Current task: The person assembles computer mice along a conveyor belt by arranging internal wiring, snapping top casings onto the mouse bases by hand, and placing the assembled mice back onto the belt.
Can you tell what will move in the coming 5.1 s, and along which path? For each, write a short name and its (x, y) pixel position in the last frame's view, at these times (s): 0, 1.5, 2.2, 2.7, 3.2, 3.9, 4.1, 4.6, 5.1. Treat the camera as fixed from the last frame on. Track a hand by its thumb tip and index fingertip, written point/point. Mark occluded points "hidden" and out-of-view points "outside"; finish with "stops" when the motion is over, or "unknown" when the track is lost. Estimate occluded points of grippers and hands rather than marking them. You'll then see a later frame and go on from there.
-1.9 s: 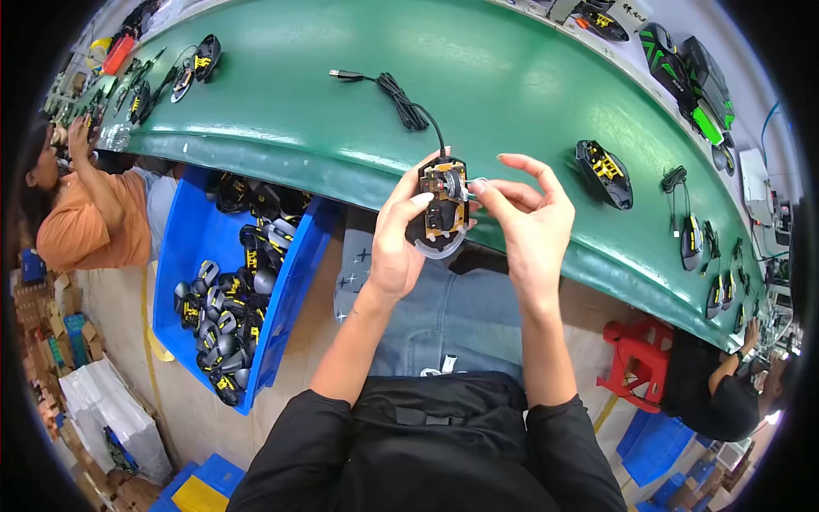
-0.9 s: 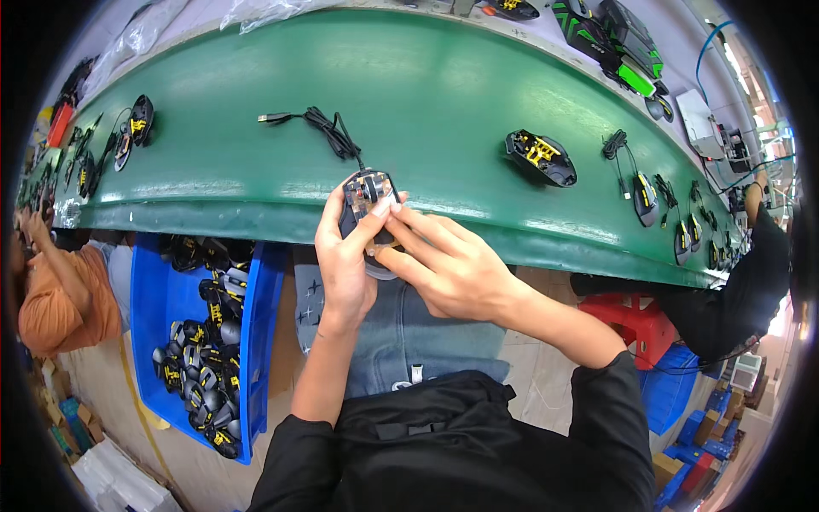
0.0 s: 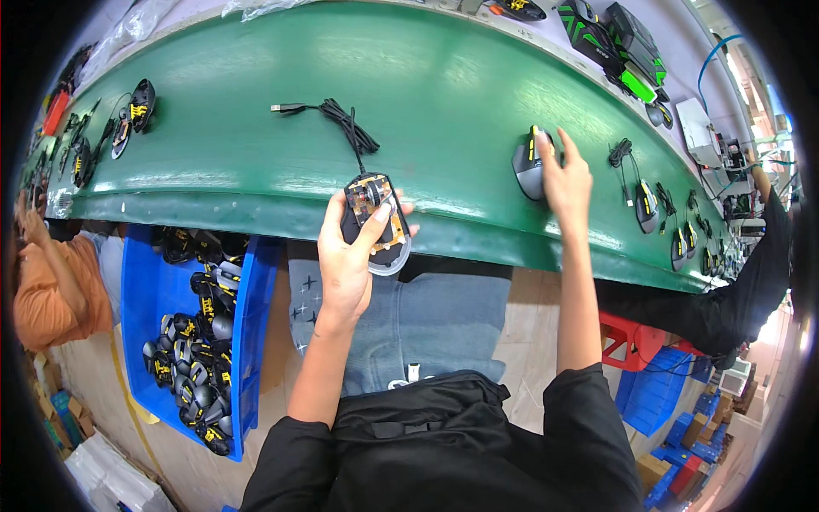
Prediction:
wired mouse base with circuit board: (377, 223) (398, 250) (392, 219) (410, 223) (415, 232) (426, 224) (465, 215) (604, 198) hidden
gray and yellow mouse top casing: (532, 164) (428, 244) (420, 208) (436, 214) (437, 223) (448, 214) (487, 206) (607, 194) (616, 192)
left hand: (385, 206)/(380, 184) (384, 231)/(387, 222) (411, 262)/(372, 189) (430, 269)/(394, 192) (434, 271)/(401, 199) (447, 264)/(418, 202) (478, 258)/(458, 196) (476, 241)/(479, 215) (224, 179)/(223, 170)
right hand: (539, 140)/(562, 134) (416, 232)/(416, 200) (402, 233)/(413, 211) (438, 244)/(432, 207) (433, 260)/(449, 209) (448, 245)/(452, 207) (488, 237)/(487, 202) (621, 197)/(625, 203) (302, 119)/(308, 99)

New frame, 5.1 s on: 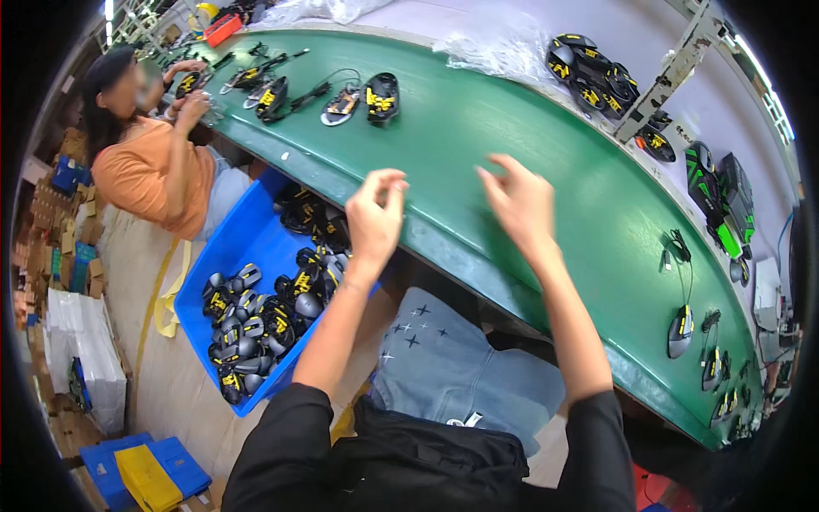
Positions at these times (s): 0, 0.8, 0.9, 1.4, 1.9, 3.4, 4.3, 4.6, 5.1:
wired mouse base with circuit board: (340, 106) (369, 114) (402, 129) (534, 305) (535, 305) (526, 301) (535, 297) (537, 296) (531, 291)
gray and yellow mouse top casing: (381, 99) (638, 281) stops
left hand: (401, 184)/(401, 177) (390, 111)/(381, 110) (421, 122)/(413, 120) (534, 314)/(529, 276) (528, 312)/(531, 262) (514, 305)/(528, 266) (524, 296)/(531, 267) stops
right hand: (486, 174)/(494, 160) (637, 304)/(641, 298) (641, 313)/(660, 305) (549, 305)/(549, 296) (548, 306)/(569, 299) (538, 318)/(542, 299) (540, 326)/(550, 306) (537, 309)/(556, 301) (532, 319)/(538, 305)

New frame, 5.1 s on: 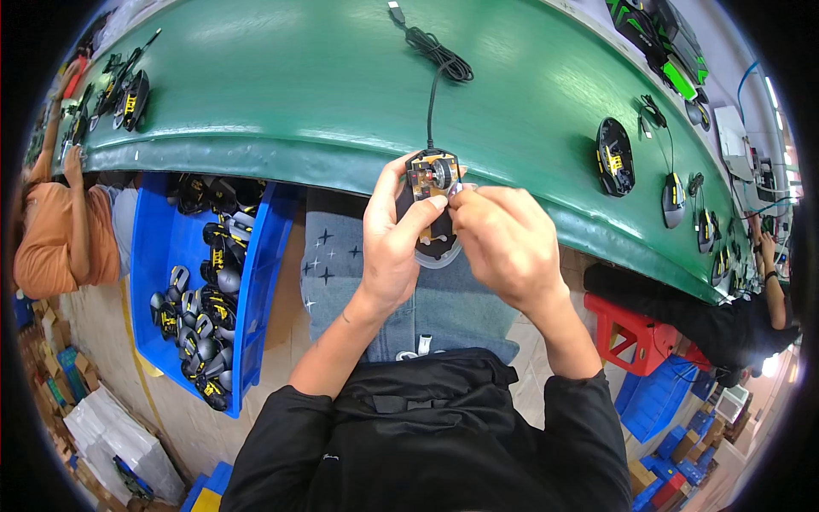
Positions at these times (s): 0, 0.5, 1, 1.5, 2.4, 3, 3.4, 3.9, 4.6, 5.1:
wired mouse base with circuit board: (434, 207) (436, 200) (435, 198) (442, 197) (458, 195) (453, 205) (455, 208) (506, 182) (631, 178) (641, 180)
gray and yellow mouse top casing: (614, 156) (614, 156) (614, 156) (609, 160) (454, 190) (445, 197) (449, 214) (510, 171) (635, 174) (643, 179)
left hand: (438, 195)/(436, 157) (447, 180)/(443, 153) (441, 182)/(440, 156) unknown
right hand: (463, 226)/(463, 209) (471, 243)/(465, 223) (593, 151)/(624, 122) (615, 172)/(647, 163) (440, 195)/(467, 143) (489, 198)/(493, 157) (463, 218)/(475, 181) (564, 143)/(543, 166) (662, 170)/(663, 178) (666, 165)/(668, 167)

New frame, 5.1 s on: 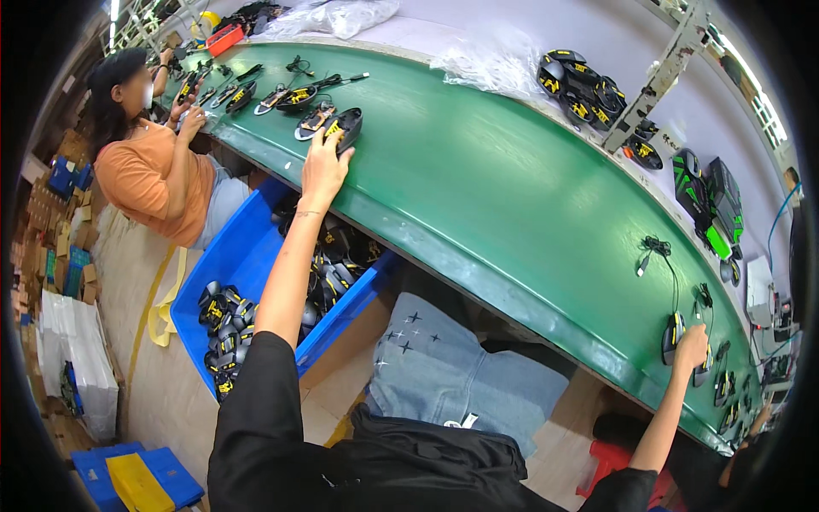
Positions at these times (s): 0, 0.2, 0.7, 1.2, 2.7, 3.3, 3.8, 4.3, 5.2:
wired mouse base with circuit board: (314, 122) (314, 122) (314, 122) (339, 122) (537, 277) (533, 294) (532, 297) (525, 290) (525, 294)
gray and yellow mouse top casing: (343, 131) (420, 154) (566, 244) (619, 303) (631, 291) stops
left hand: (353, 151)/(337, 131) (418, 178)/(418, 158) (361, 139)/(354, 122) (345, 134)/(320, 125) (513, 247)/(539, 245) (519, 262)/(536, 281) (515, 269)/(534, 283) (508, 260)/(532, 266) (510, 273)/(523, 261)
right hand: (695, 327)/(697, 328) (652, 300)/(667, 280) (563, 259)/(578, 223) (607, 308)/(633, 278) (559, 278)/(562, 272) (546, 272)/(543, 261) (540, 270)/(543, 274) (561, 278)/(551, 284) (531, 284)/(547, 275)

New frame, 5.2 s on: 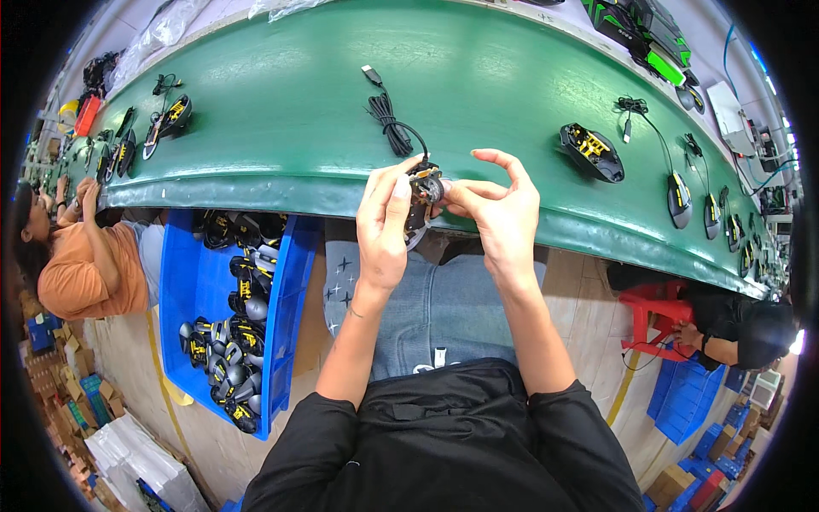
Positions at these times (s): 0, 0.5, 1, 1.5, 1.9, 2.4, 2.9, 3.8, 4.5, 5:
wired mouse base with circuit board: (421, 202) (414, 201) (416, 206) (419, 206) (422, 205) (419, 202) (422, 206) (417, 206) (421, 208) (431, 223)
gray and yellow mouse top casing: (591, 152) (591, 152) (591, 152) (591, 152) (591, 152) (599, 146) (559, 160) (386, 196) (382, 190) (397, 200)
left hand: (406, 181)/(424, 159) (380, 173)/(411, 152) (380, 171)/(410, 150) (411, 177)/(414, 157) (431, 181)/(423, 160) (433, 183)/(426, 159) (432, 187)/(426, 163) (376, 177)/(410, 148) (444, 201)/(425, 159) (451, 245)/(440, 186)
right hand: (447, 182)/(467, 162) (432, 218)/(432, 223) (443, 195)/(458, 192) (443, 221)/(445, 218) (456, 235)/(458, 229) (592, 160)/(606, 133) (586, 145)/(595, 132) (411, 209)/(417, 162) (439, 224)/(430, 165) (450, 172)/(444, 162)

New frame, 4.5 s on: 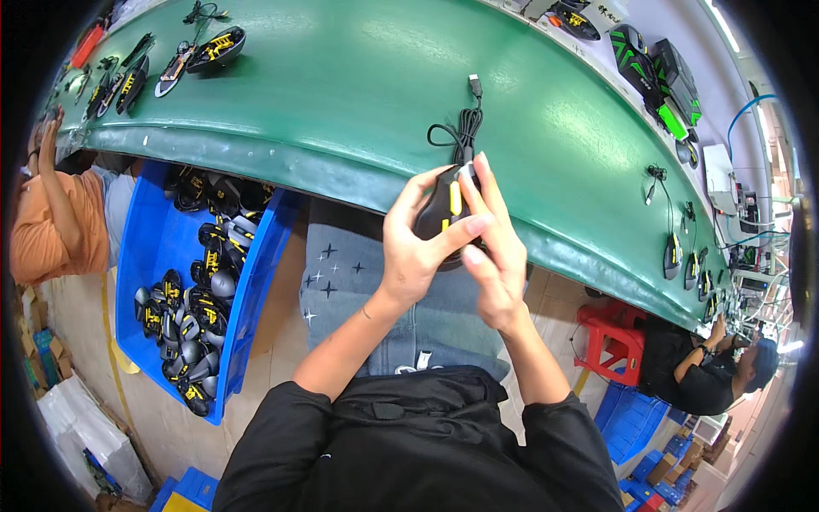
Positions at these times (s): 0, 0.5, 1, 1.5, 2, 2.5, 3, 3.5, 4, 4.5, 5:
wired mouse base with circuit board: (448, 220) (463, 244) (465, 237) (471, 242) (472, 247) (467, 249) (465, 247) (458, 243) (480, 255) (508, 211) (587, 130)
gray and yellow mouse top casing: (449, 215) (469, 247) (471, 238) (476, 252) (478, 254) (465, 255) (464, 256) (466, 252) (486, 251) (517, 206) (604, 124)
left hand: (477, 220)/(457, 165) (472, 266)/(478, 205) (469, 252)/(466, 198) (480, 260)/(470, 222) (476, 266)/(471, 225) (475, 252)/(479, 218) (467, 251)/(465, 221) (460, 260)/(456, 224) (469, 232)/(455, 202) (508, 253)/(490, 221) (599, 164)/(571, 105)
right hand: (466, 243)/(472, 178) (500, 198)/(497, 185) (487, 236)/(496, 200) (485, 256)/(502, 229) (470, 273)/(499, 244) (482, 263)/(500, 239) (473, 260)/(495, 224) (458, 264)/(481, 231) (500, 252)/(498, 229) (569, 207)/(521, 197) (642, 115)/(581, 107)

